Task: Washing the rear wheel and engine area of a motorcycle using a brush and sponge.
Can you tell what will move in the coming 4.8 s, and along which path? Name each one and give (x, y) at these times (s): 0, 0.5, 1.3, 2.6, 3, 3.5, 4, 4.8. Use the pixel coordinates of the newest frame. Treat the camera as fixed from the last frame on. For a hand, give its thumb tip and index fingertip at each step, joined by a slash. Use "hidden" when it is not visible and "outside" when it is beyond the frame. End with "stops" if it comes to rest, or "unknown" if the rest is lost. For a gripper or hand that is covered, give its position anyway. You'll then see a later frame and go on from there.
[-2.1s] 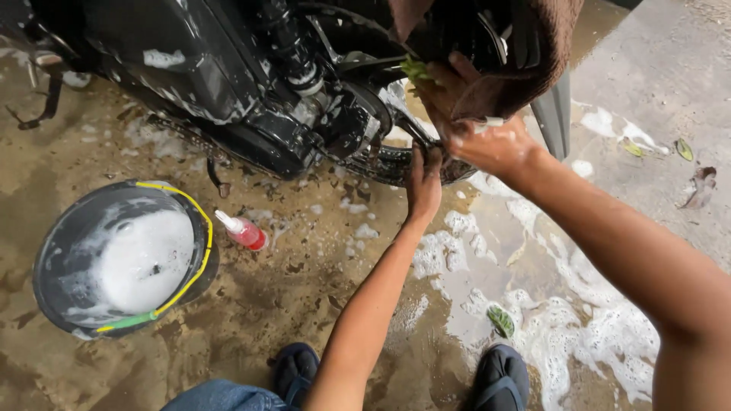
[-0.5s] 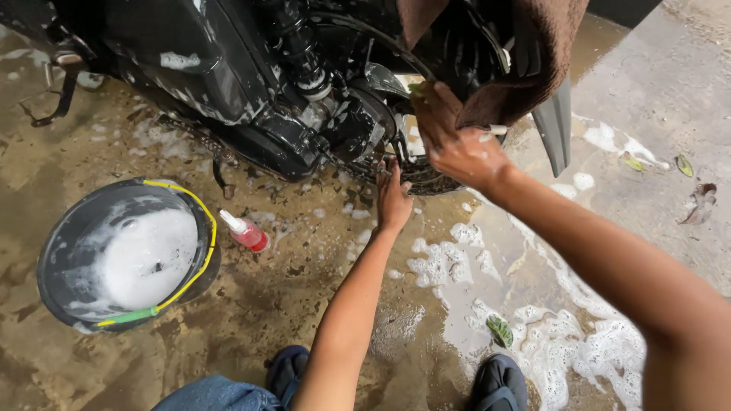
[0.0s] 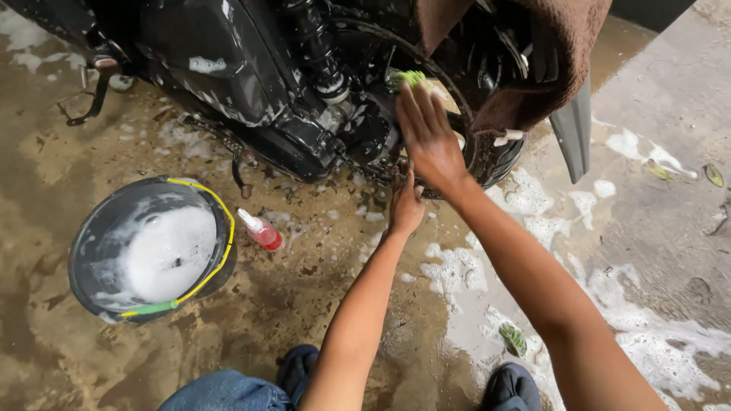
green chenille sponge: (410, 81) (393, 114) (426, 140) (416, 101) (443, 131) (390, 117) (362, 122) (297, 167)
left hand: (419, 189)/(411, 163) (419, 190)/(410, 163) (422, 196)/(420, 174) (408, 142)/(423, 126) (443, 156)/(456, 152) (369, 171)/(379, 156) (378, 173)/(359, 143) (275, 169)/(280, 150)
right hand: (409, 122)/(396, 93) (389, 60)/(395, 63) (431, 150)/(427, 127) (409, 124)/(406, 111) (453, 172)/(449, 155) (405, 131)/(407, 106) (369, 140)/(366, 122) (313, 183)/(311, 175)

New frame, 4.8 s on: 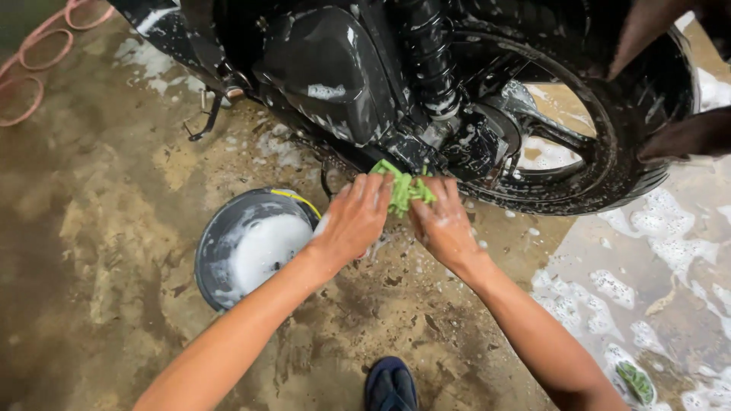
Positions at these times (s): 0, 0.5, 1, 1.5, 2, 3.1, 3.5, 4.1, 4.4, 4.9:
green chenille sponge: (402, 188) (405, 154) (401, 211) (405, 190) (396, 200) (400, 197) (399, 206) (261, 201) (287, 223) (283, 223)
left hand: (383, 192)/(388, 173) (392, 189)/(404, 156) (404, 238)/(390, 206) (391, 218)/(385, 198) (374, 203)/(368, 196) (375, 192)/(380, 183) (379, 199)/(371, 195) (268, 199)/(255, 192) (275, 229)/(264, 218) (285, 249)/(293, 230)
right hand: (415, 203)/(413, 196) (406, 171)/(408, 164) (409, 219)/(405, 208) (401, 206)/(399, 186) (413, 198)/(420, 195) (412, 184)/(413, 181) (396, 204)/(392, 196) (282, 226)/(279, 215) (307, 229)/(309, 224) (298, 247)/(316, 235)

